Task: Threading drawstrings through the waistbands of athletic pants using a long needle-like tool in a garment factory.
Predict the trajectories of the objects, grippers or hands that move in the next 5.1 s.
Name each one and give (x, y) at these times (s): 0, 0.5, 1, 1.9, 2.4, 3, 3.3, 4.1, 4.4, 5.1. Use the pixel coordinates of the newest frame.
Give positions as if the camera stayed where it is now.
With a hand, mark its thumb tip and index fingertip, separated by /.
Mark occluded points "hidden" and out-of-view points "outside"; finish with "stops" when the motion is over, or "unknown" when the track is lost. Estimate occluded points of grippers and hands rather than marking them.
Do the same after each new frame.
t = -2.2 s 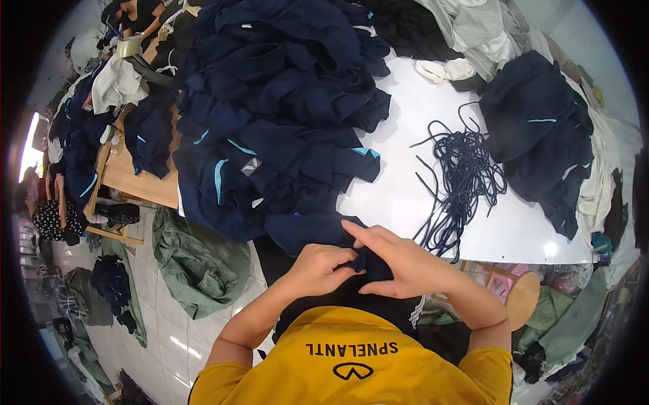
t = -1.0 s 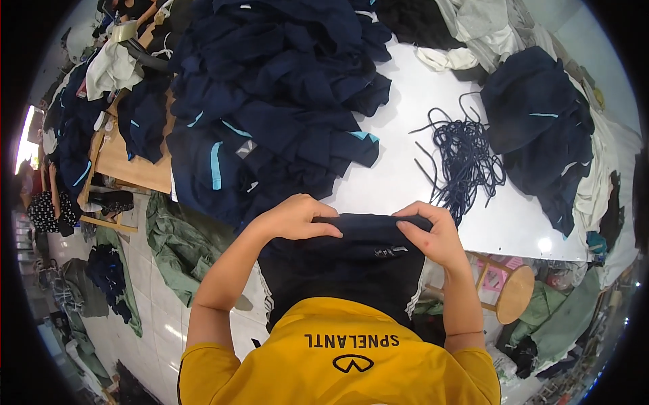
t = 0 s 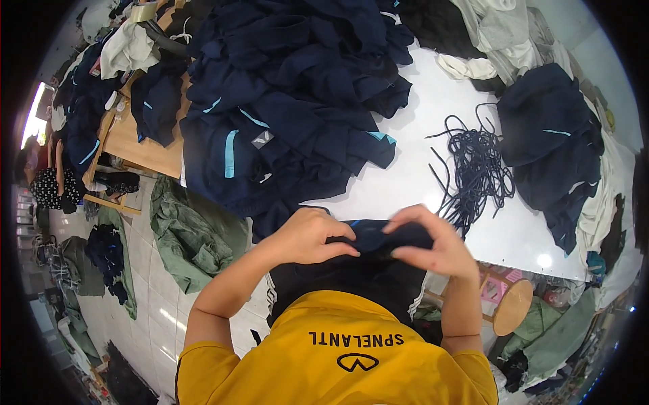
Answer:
navy athletic pants: (375, 243) (340, 222) (354, 237) (349, 246) (314, 212) (359, 77) (400, 206) (385, 182) (379, 179) (400, 225)
left hand: (351, 256)/(348, 243) (267, 207)/(262, 199) (337, 231)/(325, 217) (328, 257)/(323, 242) (237, 178)/(224, 174) outside (423, 177)/(424, 160) (397, 226)/(398, 215) (391, 234)/(399, 224) (374, 225)/(382, 215)
right hand: (398, 256)/(393, 222) (416, 228)/(432, 171) (376, 223)/(376, 211) (364, 272)/(359, 230) (398, 238)/(411, 185) (468, 234)/(572, 148) (460, 205)/(459, 190) (432, 250)/(440, 224) (428, 259)/(437, 223) (457, 228)/(465, 228)

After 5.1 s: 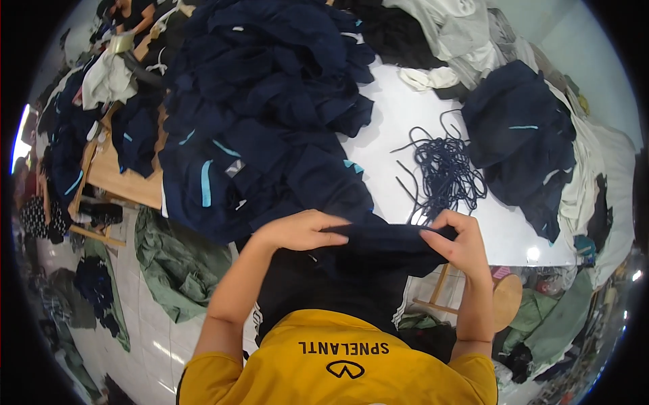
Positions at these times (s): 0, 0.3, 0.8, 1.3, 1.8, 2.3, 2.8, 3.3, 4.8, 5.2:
navy athletic pants: (370, 238) (366, 243) (356, 243) (358, 244) (349, 245) (348, 240) (348, 238) (346, 245) (362, 227) (312, 196)
long metal threading needle: hidden hidden hidden hidden hidden hidden hidden hidden (339, 177) (233, 153)
left hand: (345, 241)/(352, 231) (351, 261)/(354, 254) (366, 240)/(367, 222) (337, 270)/(341, 266) (325, 274)/(332, 274) (339, 259)/(343, 265) (341, 254)/(338, 244) (350, 267)/(343, 274) (345, 196)/(355, 180) (243, 159)/(263, 158)
right hand: (425, 235)/(434, 234) (425, 240)/(438, 240) (378, 243)/(393, 229) (414, 243)/(424, 241) (406, 255)/(417, 254) (405, 246)/(408, 250) (405, 244)/(405, 247) (406, 253)/(404, 253) (396, 202)/(407, 213) (344, 203)/(351, 157)

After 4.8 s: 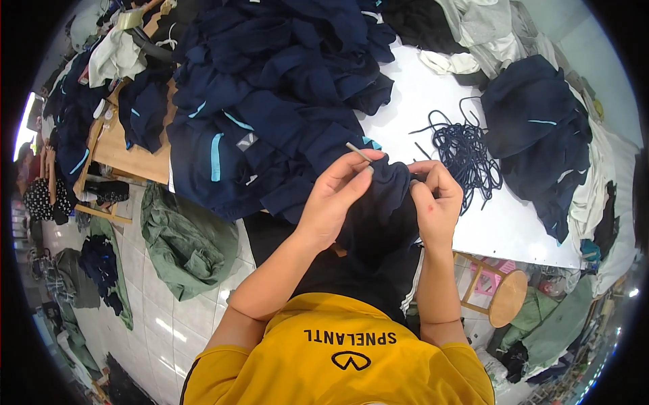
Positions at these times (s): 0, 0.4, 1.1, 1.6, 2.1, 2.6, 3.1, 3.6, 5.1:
navy athletic pants: (380, 208) (326, 172) (387, 175) (352, 180) (357, 182) (358, 195) (391, 175) (330, 151) (536, 130)
long metal threading needle: (359, 153) (247, 119) (91, 193) (265, 111) (290, 130) (298, 132) (284, 148) (269, 166) hidden
left hand: (365, 173)/(375, 157) (257, 127)/(280, 126) (98, 189)/(100, 182) (214, 103)/(213, 105) (236, 111)/(236, 116) (243, 117)/(243, 117) (357, 183)/(351, 155) (268, 104)/(281, 81) (336, 257)/(342, 243)
right hand: (415, 184)/(427, 195) (361, 181)/(372, 132) (477, 139)/(481, 126) (344, 151)/(332, 134) (359, 148)/(356, 134) (366, 165)/(353, 150) (434, 116)/(429, 86) (383, 165)/(400, 107) (433, 217)/(426, 214)

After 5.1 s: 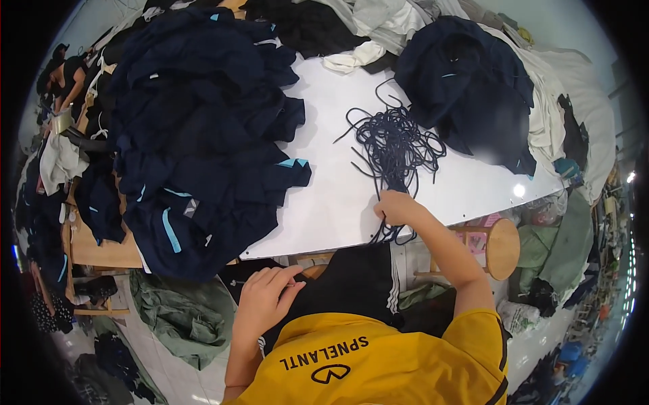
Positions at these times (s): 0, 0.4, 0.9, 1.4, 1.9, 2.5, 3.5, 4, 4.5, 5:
long metal threading needle: hidden (290, 271) (310, 254) (323, 243) (280, 252) (214, 264) (227, 271) (289, 265) (271, 300) (257, 251)
single navy drawstring: hidden hidden (349, 187) (349, 190) (323, 190) (267, 160) (290, 212) (286, 217) (321, 218) (313, 220)
tangled bunch of navy drawstrings: (396, 147) (391, 153) (389, 152) (392, 154) (396, 147) (397, 147) (389, 154) (375, 157) stops
left hand: (298, 286)/(297, 271) (319, 273)/(322, 261) (366, 246)/(363, 236) (371, 249)/(367, 238) (278, 205)/(282, 209) (175, 234)/(179, 237) (187, 245)/(191, 248) (275, 258)/(272, 261) (308, 293)/(304, 289) (222, 244)/(236, 221)
right hand: (387, 210)/(379, 210) (425, 122)/(422, 117) (401, 213)/(404, 210) (397, 254)/(394, 229) (452, 145)/(455, 136) (457, 58)/(449, 48) (497, 48)/(508, 30) (327, 215)/(318, 210) (396, 143)/(385, 134) (362, 212)/(359, 222)

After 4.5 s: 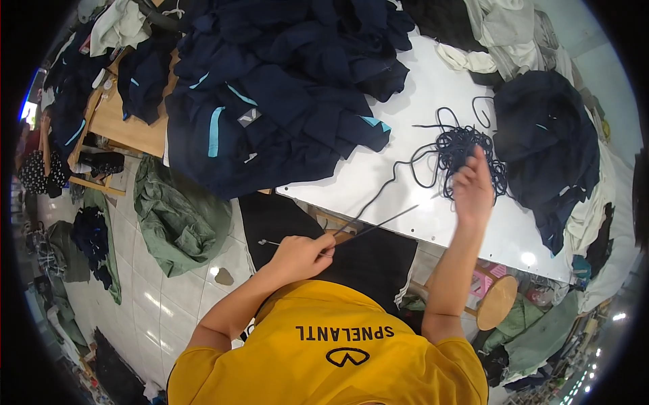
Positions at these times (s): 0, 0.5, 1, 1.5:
long metal threading needle: (289, 246) (312, 193) stops
left hand: (330, 256)/(328, 250) (279, 168)/(303, 151) (250, 170)/(270, 153) (267, 168)/(283, 149)
right hand: (482, 161)/(475, 147) (427, 206)/(419, 213) (370, 212)/(365, 215) (373, 206)/(368, 219)

